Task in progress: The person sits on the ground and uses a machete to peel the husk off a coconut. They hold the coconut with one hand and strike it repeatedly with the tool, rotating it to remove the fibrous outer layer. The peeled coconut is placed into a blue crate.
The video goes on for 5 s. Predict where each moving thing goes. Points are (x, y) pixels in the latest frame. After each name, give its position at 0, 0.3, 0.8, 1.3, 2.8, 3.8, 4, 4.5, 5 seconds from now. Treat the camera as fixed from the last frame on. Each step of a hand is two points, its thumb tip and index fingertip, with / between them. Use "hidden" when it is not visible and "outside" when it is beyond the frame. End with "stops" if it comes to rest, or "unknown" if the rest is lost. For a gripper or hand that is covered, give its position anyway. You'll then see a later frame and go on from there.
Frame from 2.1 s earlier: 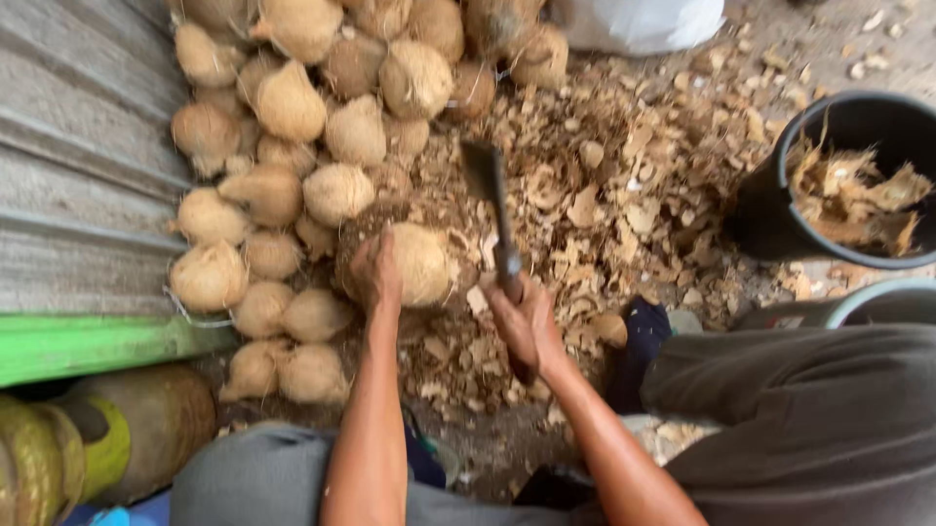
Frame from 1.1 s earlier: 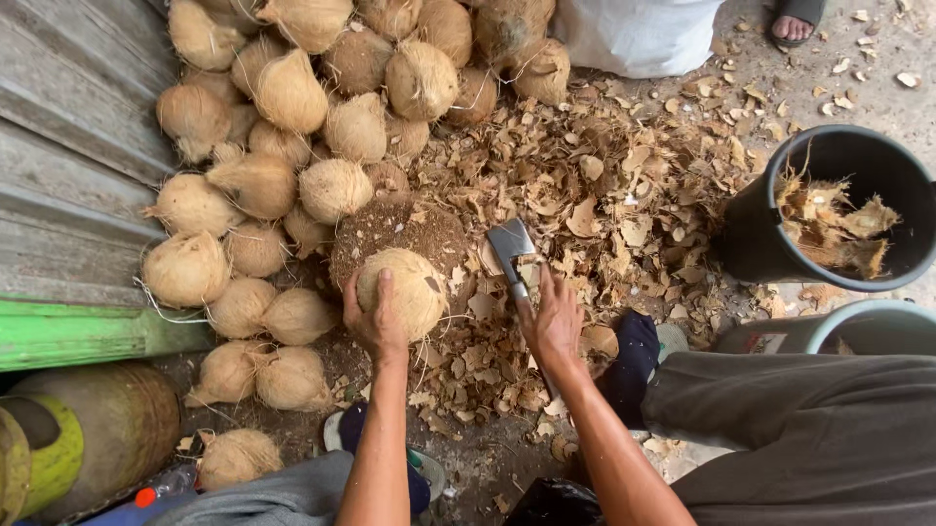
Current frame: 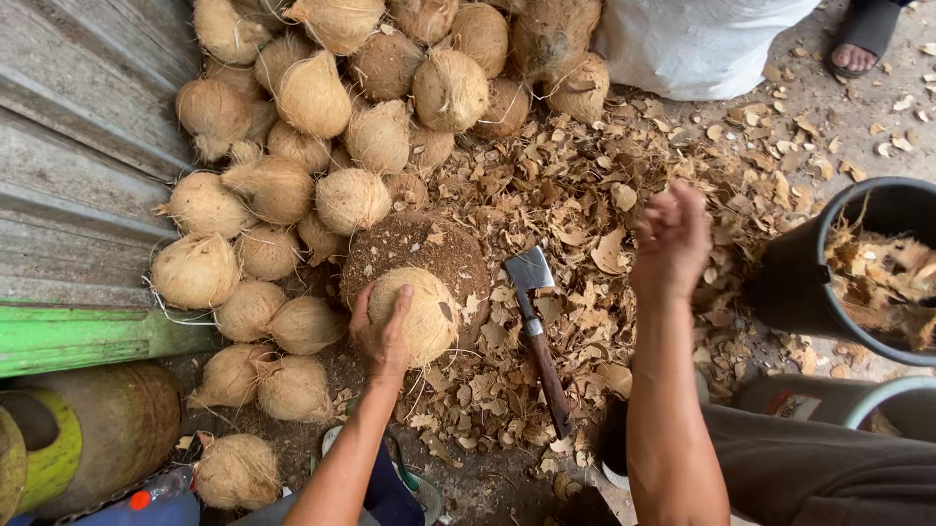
machete with wooden handle: (534, 327) (534, 327) (534, 327) (534, 327) (534, 327) (531, 346) (506, 375) (484, 378) (474, 395)
pale round trimmed coconut: (412, 316) (412, 315) (417, 309) (431, 307) (435, 358) (408, 340) (408, 334) (388, 353) (393, 342)
light tan fibrous coconut: (450, 91) (450, 91) (463, 167) stops
darker brown coconut: (500, 108) (500, 108) (500, 108) (490, 122) (278, 282) stops
left hand: (404, 291)/(385, 278) (408, 295)/(388, 281) (429, 295)/(413, 278) (436, 304)/(406, 286) (476, 371)/(425, 324) (384, 323)/(371, 304) (400, 319)/(361, 307) (353, 325)/(358, 318) (347, 313)/(369, 322)
right hand: (685, 188)/(664, 194) (459, 124)/(476, 101) (493, 170)/(499, 170) (494, 93)/(508, 104) (600, 253)/(595, 278) (524, 409)/(527, 396) (498, 423)/(506, 404) (480, 435)/(494, 445) (467, 437)/(472, 446)

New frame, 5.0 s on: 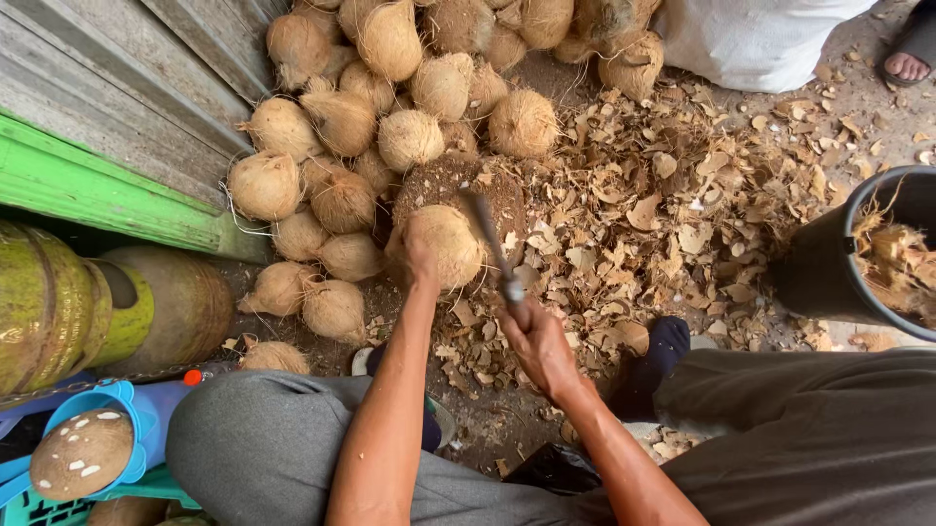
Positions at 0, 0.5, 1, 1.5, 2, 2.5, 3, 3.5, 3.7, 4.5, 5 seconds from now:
machete with wooden handle: (510, 285) (506, 279) (514, 270) (518, 275) (537, 257) (528, 280) (520, 273) (544, 267) (520, 272) (543, 271) (572, 274)
pale round trimmed coconut: (440, 247) (441, 245) (442, 238) (446, 242) (447, 239) (444, 242) (445, 246) (454, 240) (457, 242) (455, 248) (462, 237)
left hand: (407, 212)/(421, 228) (408, 200)/(422, 213) (414, 206)/(428, 230) (424, 203)/(418, 212) (416, 207)/(431, 215) (421, 213)/(436, 233) (419, 209)/(434, 215) (444, 215)/(438, 208) (443, 210)/(434, 204) (437, 208)/(448, 217) (438, 211)/(438, 213)
right hand: (504, 308)/(505, 322) (496, 304)/(509, 325) (494, 308)/(503, 316) (503, 291)/(511, 309) (516, 284)/(530, 309) (498, 296)/(510, 318) (506, 291)/(519, 315) (506, 301)/(518, 324) (509, 296)/(520, 319) (518, 308)/(516, 317) (517, 305)/(526, 327)

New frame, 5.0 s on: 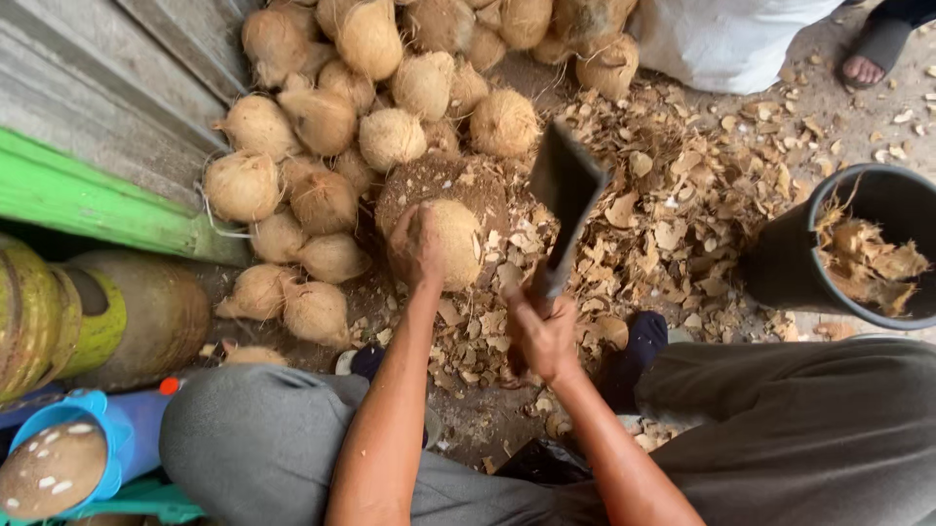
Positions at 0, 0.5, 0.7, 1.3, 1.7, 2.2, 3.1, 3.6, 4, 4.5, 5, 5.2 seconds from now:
machete with wooden handle: (551, 275) (503, 283) (505, 279) (518, 258) (519, 275) (495, 280) (523, 272) (477, 275) (486, 280) (506, 264) (503, 283) (512, 275)
pale round trimmed coconut: (443, 244) (434, 252) (434, 258) (436, 241) (436, 247) (432, 260) (425, 254) (422, 245) (429, 245) (427, 245) (427, 253) (423, 257)
left hand: (419, 219)/(419, 221) (418, 223)/(418, 218) (425, 228)/(407, 227) (411, 202)/(418, 206) (411, 217)/(416, 217) (421, 238)/(411, 224) (397, 217)/(413, 240) (394, 211)/(410, 225) (402, 212)/(411, 225) (420, 216)/(408, 222) (413, 218)/(406, 217) (406, 225)/(407, 226)
right hand: (501, 306)/(511, 327) (488, 308)/(500, 330) (489, 315)/(500, 333) (497, 301)/(501, 309) (487, 310)/(495, 324) (484, 307)/(490, 323) (491, 308)/(503, 327) (479, 300)/(490, 319) (480, 297)/(483, 310) (491, 294)/(501, 307) (485, 300)/(499, 321) (489, 298)/(502, 319)

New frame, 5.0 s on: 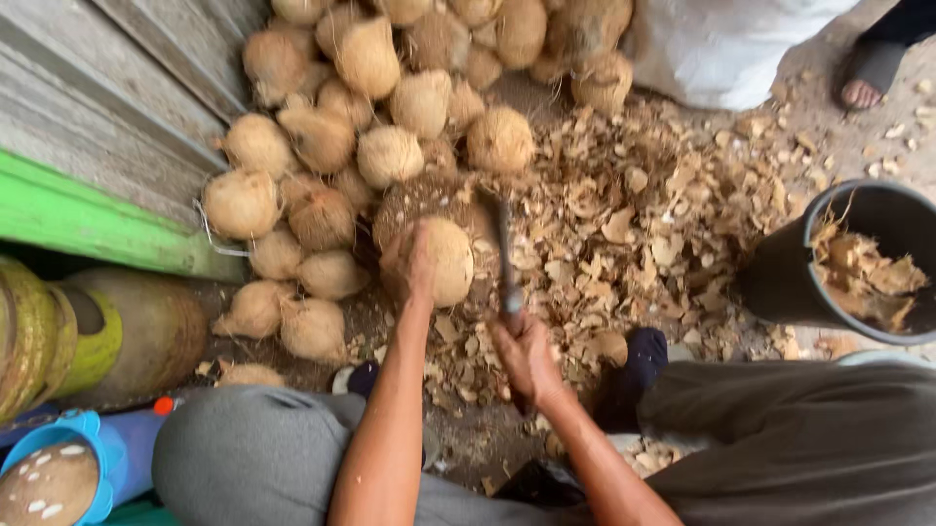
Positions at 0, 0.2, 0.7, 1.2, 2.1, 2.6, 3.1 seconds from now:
machete with wooden handle: (510, 295) (520, 287) (517, 278) (495, 306) (512, 292) (500, 287) (524, 291)

